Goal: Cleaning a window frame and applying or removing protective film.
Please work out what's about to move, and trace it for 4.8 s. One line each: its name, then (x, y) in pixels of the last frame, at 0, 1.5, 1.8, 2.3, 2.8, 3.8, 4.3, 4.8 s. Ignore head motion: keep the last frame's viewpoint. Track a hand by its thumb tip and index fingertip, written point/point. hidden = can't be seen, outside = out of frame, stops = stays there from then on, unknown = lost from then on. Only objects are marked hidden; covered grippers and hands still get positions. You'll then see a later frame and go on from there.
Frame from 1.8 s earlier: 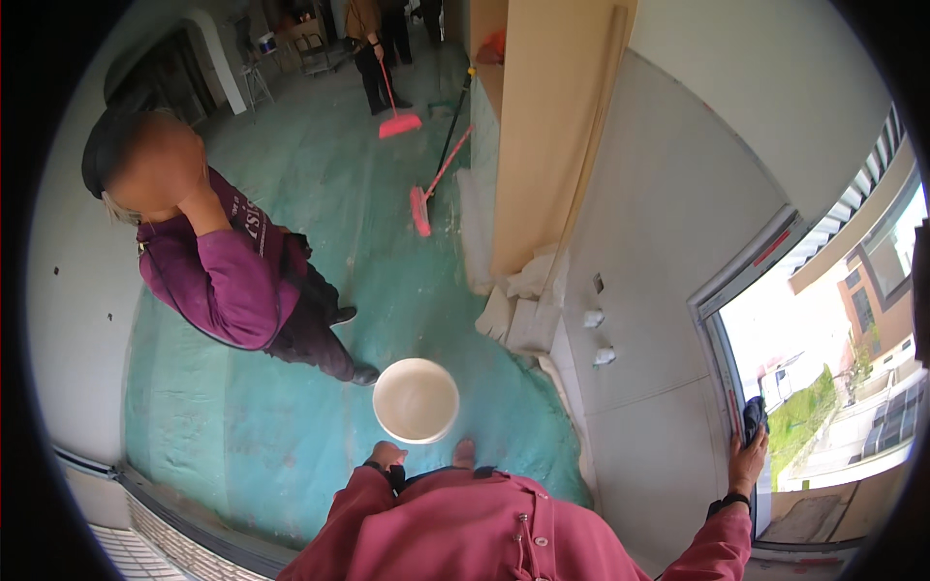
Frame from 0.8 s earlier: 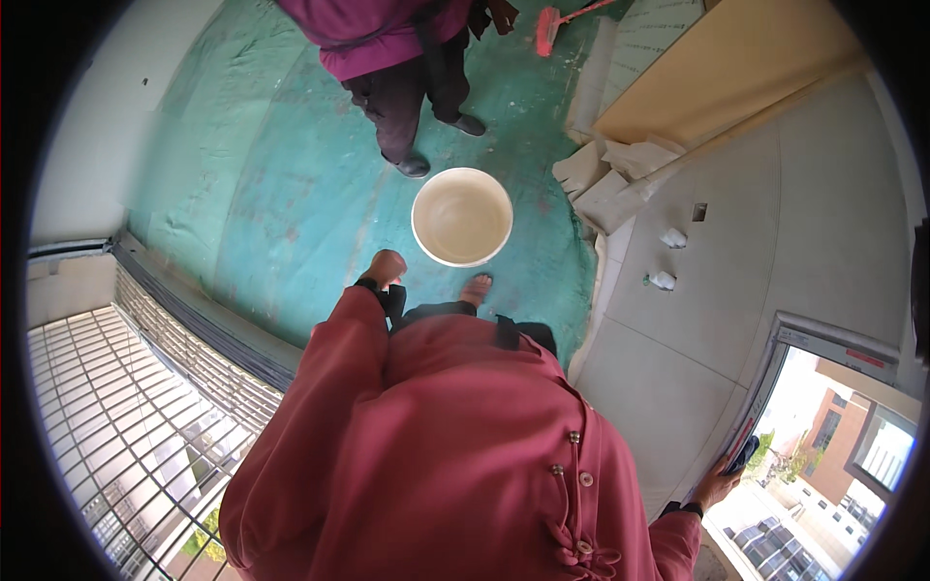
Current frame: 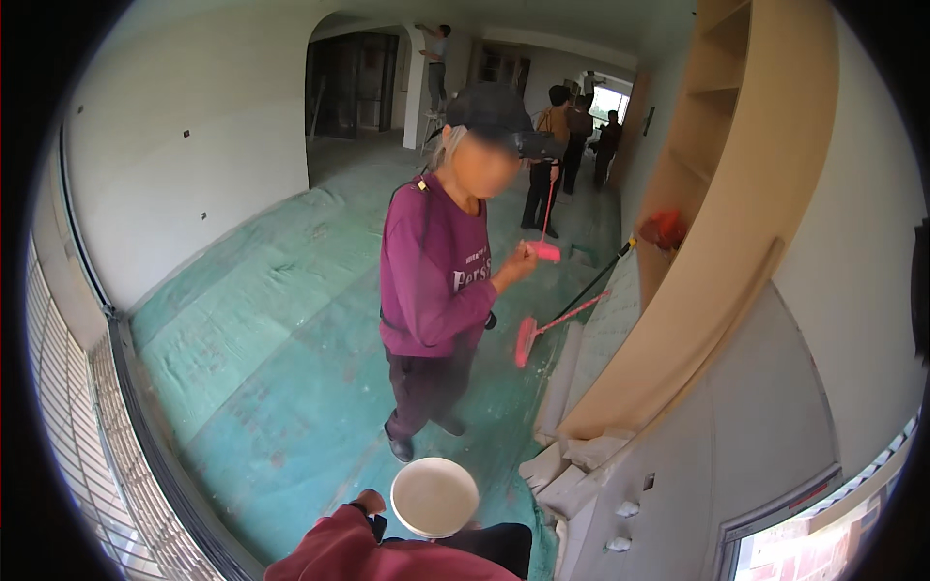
left hand: (376, 513)/(373, 510) (378, 523)/(376, 526) (380, 525)/(377, 523) (382, 526)/(380, 525) (389, 524)/(386, 525) (393, 510)/(393, 509) (433, 508)/(432, 508) (425, 519)/(421, 520)

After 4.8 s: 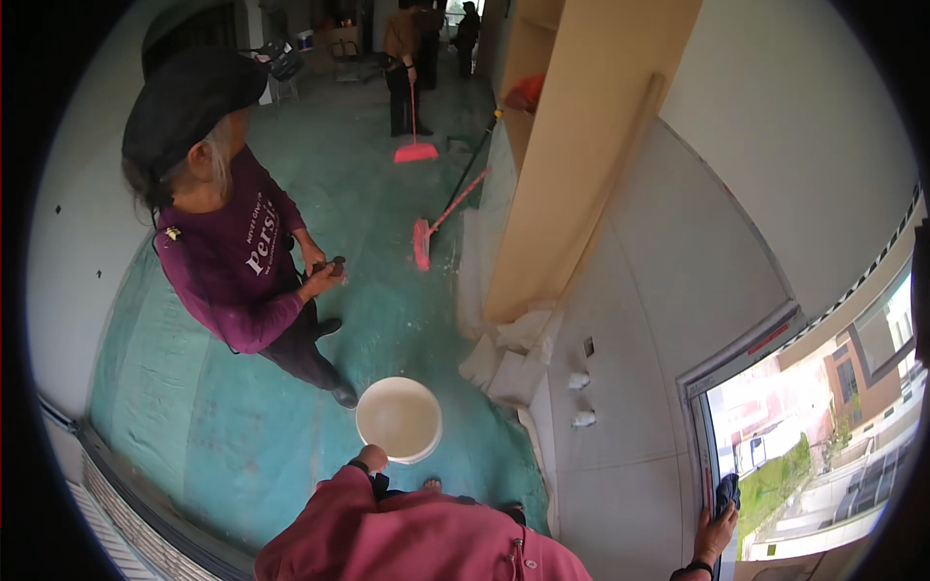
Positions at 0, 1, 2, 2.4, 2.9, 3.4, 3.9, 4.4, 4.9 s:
left hand: (389, 463)/(387, 465) (383, 449)/(381, 447) (394, 454)/(392, 456) (396, 439)/(395, 439) (464, 436)/(463, 438) (589, 438)/(583, 443) (679, 380)/(672, 386) (687, 389)/(676, 392) (690, 391)/(680, 390)

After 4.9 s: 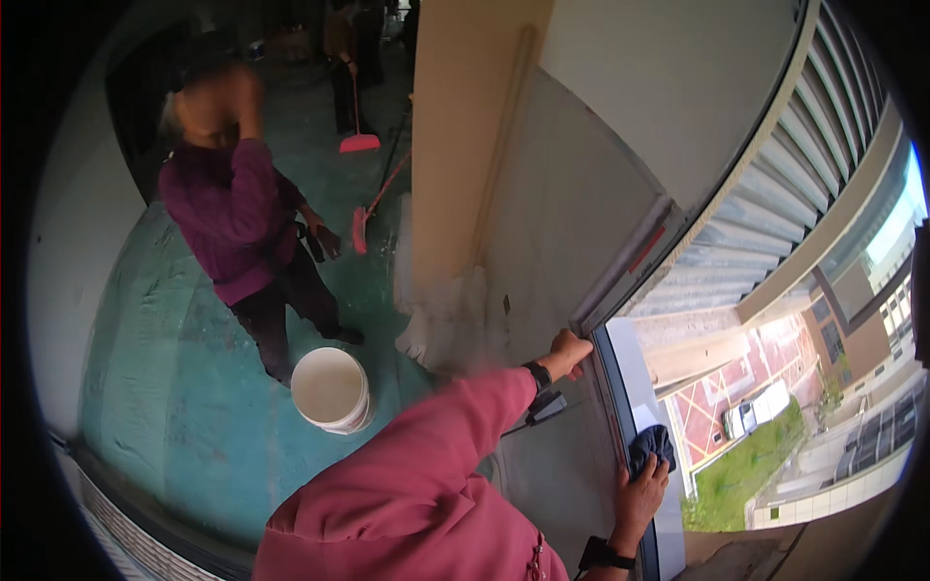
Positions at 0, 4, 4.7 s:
left hand: (588, 349)/(580, 350) (474, 369)/(469, 375) (509, 389)/(504, 396)
right hand: (626, 470)/(656, 457) (659, 438)/(675, 430) (646, 407)/(667, 394)

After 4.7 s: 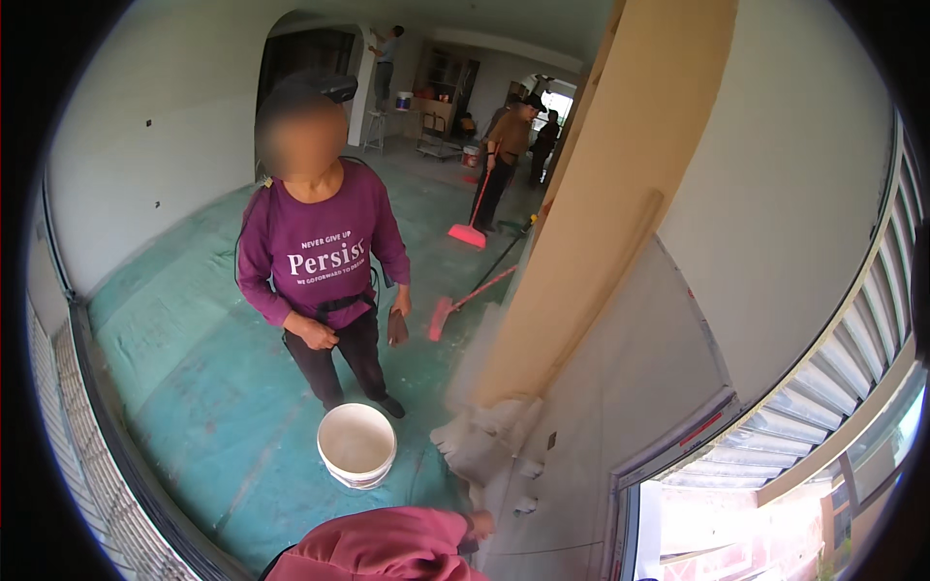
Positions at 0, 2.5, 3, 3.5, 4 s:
left hand: (497, 531)/(489, 535) (630, 479)/(624, 491) stops

